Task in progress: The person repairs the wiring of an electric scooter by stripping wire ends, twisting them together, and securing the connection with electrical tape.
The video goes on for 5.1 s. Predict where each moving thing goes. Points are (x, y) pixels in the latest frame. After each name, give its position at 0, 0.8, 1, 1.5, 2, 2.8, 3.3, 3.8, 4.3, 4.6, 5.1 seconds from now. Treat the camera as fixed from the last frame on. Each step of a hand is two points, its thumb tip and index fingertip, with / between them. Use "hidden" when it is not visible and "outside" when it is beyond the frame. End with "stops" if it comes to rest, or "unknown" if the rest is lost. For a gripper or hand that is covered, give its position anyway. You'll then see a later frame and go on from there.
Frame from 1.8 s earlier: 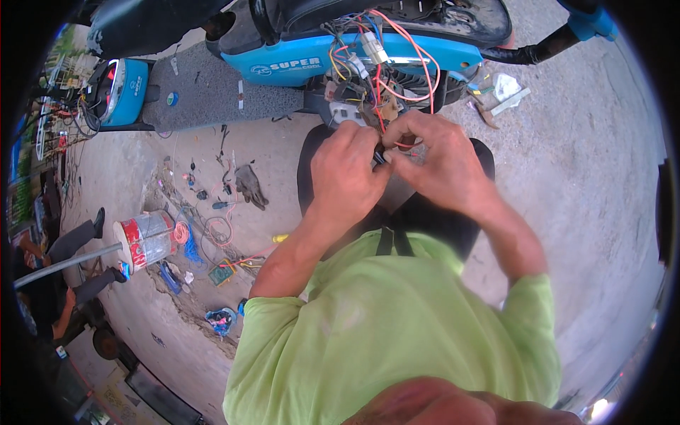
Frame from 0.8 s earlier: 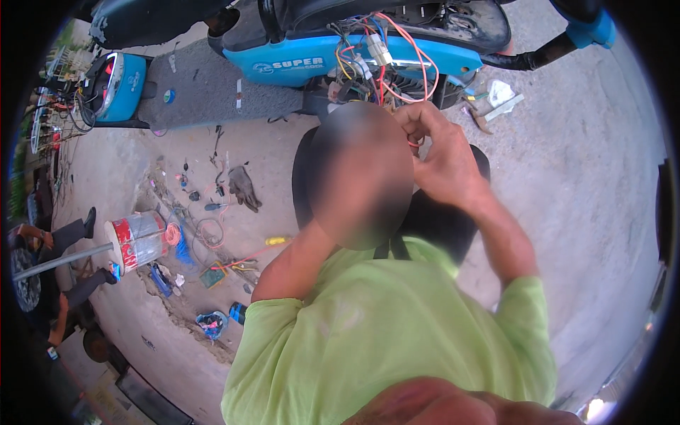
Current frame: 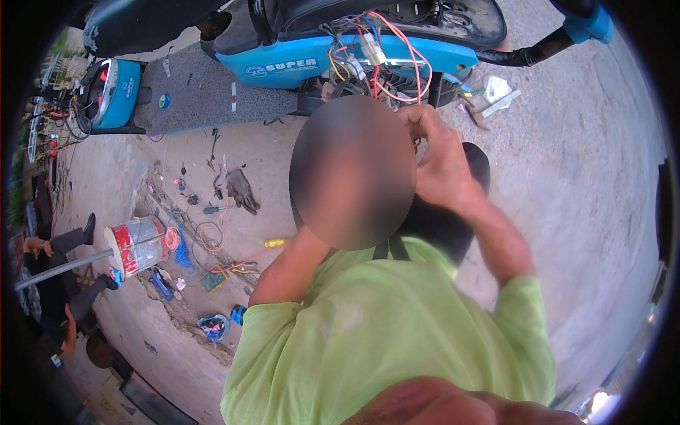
black electrical tape strip: hidden hidden hidden hidden hidden hidden (360, 169) (357, 139) (351, 135) stops
left hand: (384, 168)/(387, 153) (380, 159)/(377, 145) (385, 158)/(380, 136) (399, 152)/(409, 136) (388, 169)/(392, 144) (374, 159)/(388, 163) (322, 125)/(365, 122) (278, 127)/(336, 92) (276, 118)/(327, 89) (273, 117)/(324, 83) (347, 140)/(347, 123)
right hand: (397, 148)/(398, 122) (403, 146)/(402, 124) (405, 146)/(402, 125) (407, 148)/(402, 124) (411, 146)/(407, 121) (406, 149)/(400, 128) (409, 160)/(388, 133) (384, 158)/(379, 106) (381, 160)/(374, 115) (380, 154)/(369, 119) (377, 156)/(375, 130)

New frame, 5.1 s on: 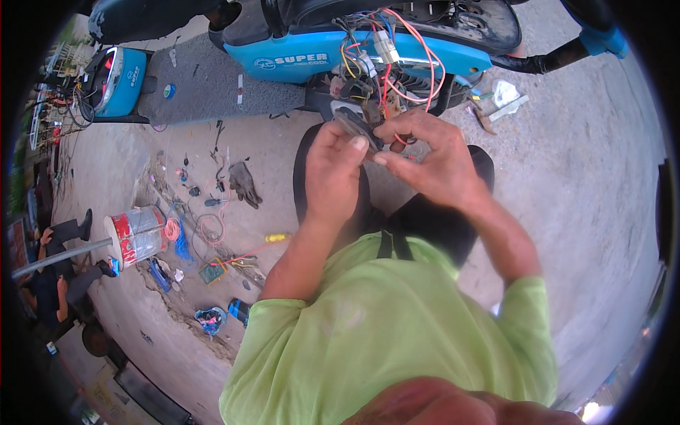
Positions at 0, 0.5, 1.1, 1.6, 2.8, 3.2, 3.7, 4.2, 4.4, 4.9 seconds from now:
black electrical tape strip: (359, 130) (362, 129) (369, 129) (385, 162) hidden (408, 135) (403, 143) (398, 158) (408, 142) (415, 124)
red and orange scooter wire bundle: (388, 91) (386, 91) (386, 90) (391, 91) (391, 77) (396, 90) (392, 92) (391, 99) (394, 98) (393, 91)
left hand: (356, 139)/(356, 122) (358, 135)/(361, 127) (363, 135)/(368, 131) (372, 170)/(384, 130) (374, 141)/(382, 137) (404, 130)/(414, 132) (401, 128)/(415, 127) (394, 147)/(408, 143) (391, 152)/(402, 139) (406, 136)/(399, 125)
right hand: (386, 157)/(385, 130) (389, 153)/(384, 130) (395, 145)/(387, 133) (410, 126)/(406, 111) (415, 146)/(409, 123) (435, 135)/(440, 123) (427, 133)/(427, 120) (423, 150)/(423, 140) (425, 153)/(426, 146) (416, 155)/(422, 149)

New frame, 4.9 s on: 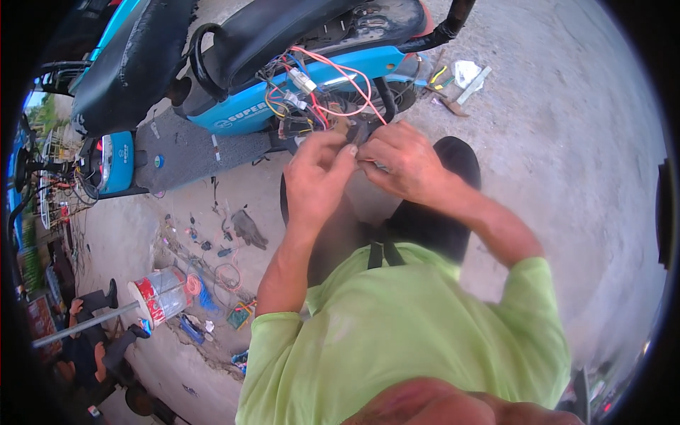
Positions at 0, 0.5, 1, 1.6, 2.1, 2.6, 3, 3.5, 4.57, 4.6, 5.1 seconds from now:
black electrical tape strip: (356, 136) (354, 145) (351, 157) (346, 174) (357, 147) (360, 146) (358, 167) (345, 168) hidden hidden (351, 159)
left hand: (349, 149)/(342, 141) (342, 135)/(342, 132) (347, 164)/(342, 154) (333, 182)/(334, 174) (347, 154)/(343, 139) (353, 148)/(350, 141) (347, 167)/(340, 157) (346, 173)/(342, 164) (349, 145)/(339, 127) (349, 146)/(339, 127) (344, 159)/(346, 149)

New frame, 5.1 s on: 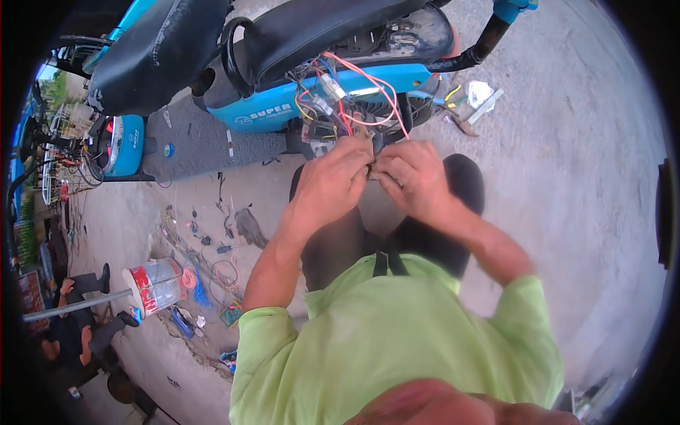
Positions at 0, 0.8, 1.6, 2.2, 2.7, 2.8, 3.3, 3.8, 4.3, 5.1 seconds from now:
black electrical tape strip: (371, 168) (370, 181) (385, 126) (370, 156) (368, 170) (373, 164) (373, 181) (394, 134) (392, 137) (373, 153)
left hand: (363, 167)/(367, 158) (361, 160)/(362, 152) (360, 161)/(359, 154) (358, 157)/(360, 146) (355, 147)/(358, 141) (354, 146)/(359, 140) (357, 145)/(364, 142) (362, 156)/(364, 147) (362, 160)/(363, 151) (365, 162)/(365, 152)
right hand: (382, 175)/(381, 168) (385, 165)/(380, 158) (376, 141)/(388, 136) (381, 166)/(377, 145) (383, 167)/(374, 144) (386, 161)/(371, 143) (384, 167)/(365, 161) (379, 150)/(381, 134) (379, 140)/(386, 127) (382, 151)/(380, 139)

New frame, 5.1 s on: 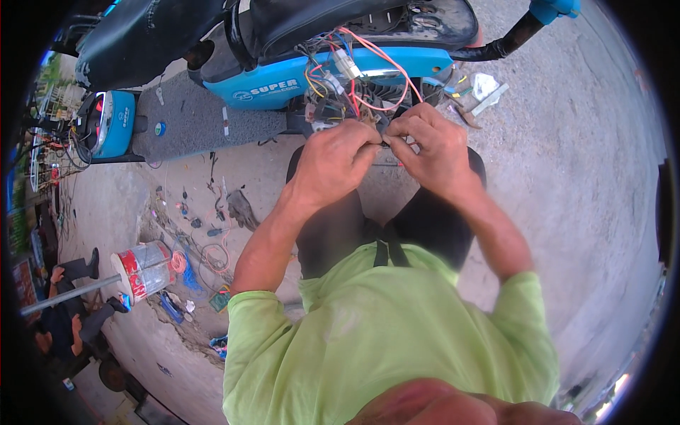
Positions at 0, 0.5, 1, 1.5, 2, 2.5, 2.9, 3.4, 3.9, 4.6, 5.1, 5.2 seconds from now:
black electrical tape strip: (384, 139) (378, 150) (373, 165) (374, 167) hidden hidden hidden (382, 139) (363, 159) (370, 154) stops
left hand: (374, 148)/(375, 138) (377, 171)/(367, 161) (376, 173)/(366, 163) (369, 181)/(361, 169) (368, 170)/(351, 150) (367, 158)/(357, 141) (378, 163)/(387, 130) (376, 165)/(363, 144) (363, 170)/(353, 151) (382, 136)/(378, 126) (368, 164)/(360, 149) (372, 165)/(363, 150)
right hand: (393, 137)/(393, 125) (389, 153)/(390, 147) (380, 156)/(380, 155) (386, 151)/(385, 150) (378, 150)/(381, 147) (392, 155)/(397, 149) (395, 158)/(401, 150) (390, 150)/(397, 144) (388, 154)/(390, 147) (390, 164)/(393, 155) (386, 160)/(392, 152) (385, 160)/(391, 152)

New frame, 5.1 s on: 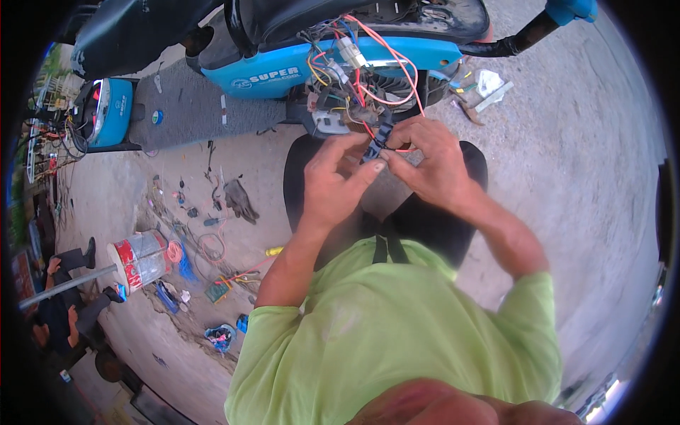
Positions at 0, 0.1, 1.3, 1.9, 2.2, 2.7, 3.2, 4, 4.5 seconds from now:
black electrical tape strip: (377, 142) (376, 143) (388, 127) hidden hidden hidden (388, 131) (372, 152) (373, 159)
left hand: (369, 156)/(361, 141) (374, 158)/(365, 142) (382, 129)/(385, 119) (376, 162)/(370, 148) (367, 178)/(362, 163) (358, 165)/(352, 149) (378, 118)/(380, 107) (372, 162)/(364, 153) (379, 169)/(374, 165)
right hand: (388, 153)/(395, 145) (387, 153)/(394, 145) (393, 153)/(399, 145) (389, 151)/(396, 145) (389, 150)/(396, 145) (388, 158)/(395, 153) (387, 158)/(392, 151) (382, 147)/(380, 140) (377, 148)/(379, 144)

